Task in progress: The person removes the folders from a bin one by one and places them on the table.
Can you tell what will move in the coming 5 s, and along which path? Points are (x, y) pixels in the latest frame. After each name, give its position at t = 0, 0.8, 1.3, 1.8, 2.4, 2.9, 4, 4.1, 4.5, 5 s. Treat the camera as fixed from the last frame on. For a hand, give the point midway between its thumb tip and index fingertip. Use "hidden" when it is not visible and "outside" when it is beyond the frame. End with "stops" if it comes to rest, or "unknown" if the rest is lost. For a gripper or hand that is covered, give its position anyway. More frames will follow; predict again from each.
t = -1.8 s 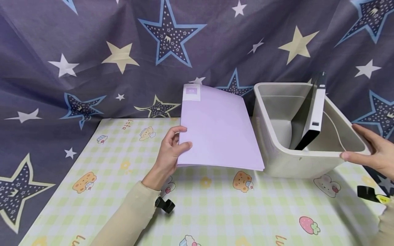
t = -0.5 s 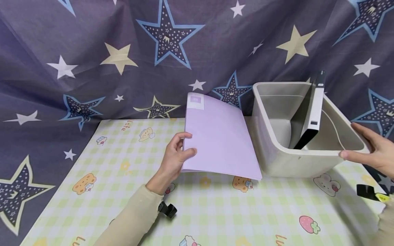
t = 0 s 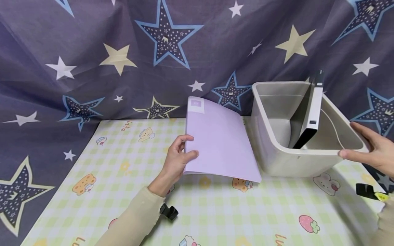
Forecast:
lilac folder: (220, 139) (221, 143) (222, 145) (223, 146) (223, 149) (222, 150) stops
left hand: (192, 146) (194, 150) (196, 152) (196, 154) (195, 157) (193, 160) (192, 163) stops

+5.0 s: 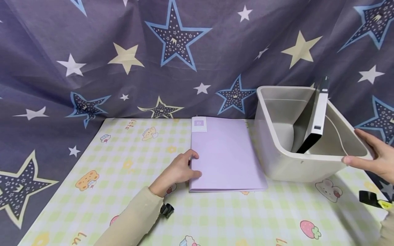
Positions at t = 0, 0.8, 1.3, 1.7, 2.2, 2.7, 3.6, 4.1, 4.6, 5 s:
left hand: (195, 165) (192, 165) (193, 161) (196, 160) (200, 161) (207, 163) (221, 162) (231, 159) (238, 157) (244, 155)

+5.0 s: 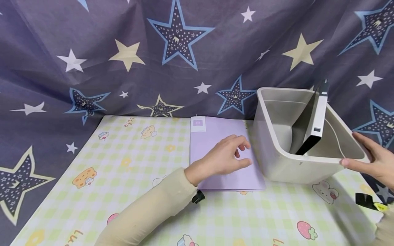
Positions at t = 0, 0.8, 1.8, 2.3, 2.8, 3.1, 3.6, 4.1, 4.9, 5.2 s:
black folder with white spine label: (311, 120) (311, 120) (311, 120) (311, 120) (311, 120) (311, 120) (312, 120) (307, 119) (300, 118) (297, 117)
left hand: (244, 155) (258, 150) (280, 143) (290, 141) (301, 137) (309, 137) (317, 137) (309, 134) (297, 130) (292, 128)

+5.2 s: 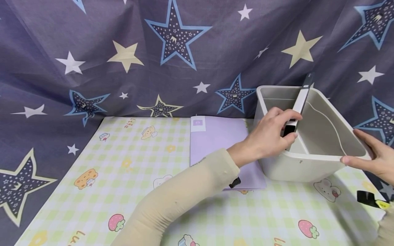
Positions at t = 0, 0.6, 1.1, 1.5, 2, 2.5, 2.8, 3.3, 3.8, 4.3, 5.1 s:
black folder with white spine label: (297, 115) (294, 115) (294, 115) (294, 115) (293, 115) (292, 115) (293, 115) (293, 113) (289, 109) (286, 107) (284, 108)
left hand: (291, 127) (285, 125) (292, 122) (291, 122) (287, 123) (286, 123) (285, 123) (284, 119) (280, 116) (272, 112) (267, 108)

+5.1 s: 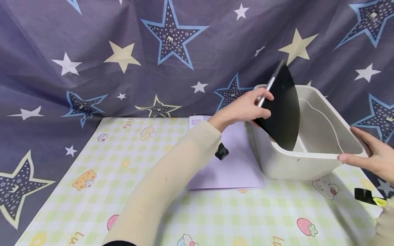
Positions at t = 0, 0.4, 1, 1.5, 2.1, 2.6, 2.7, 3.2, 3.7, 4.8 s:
black folder with white spine label: (281, 107) (279, 107) (281, 105) (277, 104) (276, 106) (276, 107) (276, 107) (275, 106) (274, 107) (272, 111)
left hand: (264, 107) (263, 107) (264, 106) (255, 104) (250, 105) (254, 101) (253, 102) (251, 103) (245, 106) (243, 109)

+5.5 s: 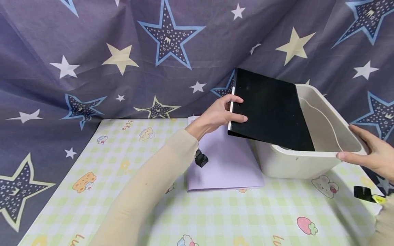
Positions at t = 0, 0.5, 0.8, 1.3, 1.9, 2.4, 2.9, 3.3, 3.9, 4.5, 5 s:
black folder with white spine label: (270, 110) (267, 111) (266, 111) (264, 112) (258, 111) (251, 111) (245, 111) (241, 112) (235, 117) (230, 120) (218, 123)
left hand: (239, 111) (237, 113) (235, 114) (232, 115) (228, 115) (221, 116) (214, 118) (208, 120) (201, 125) (193, 130) (184, 132)

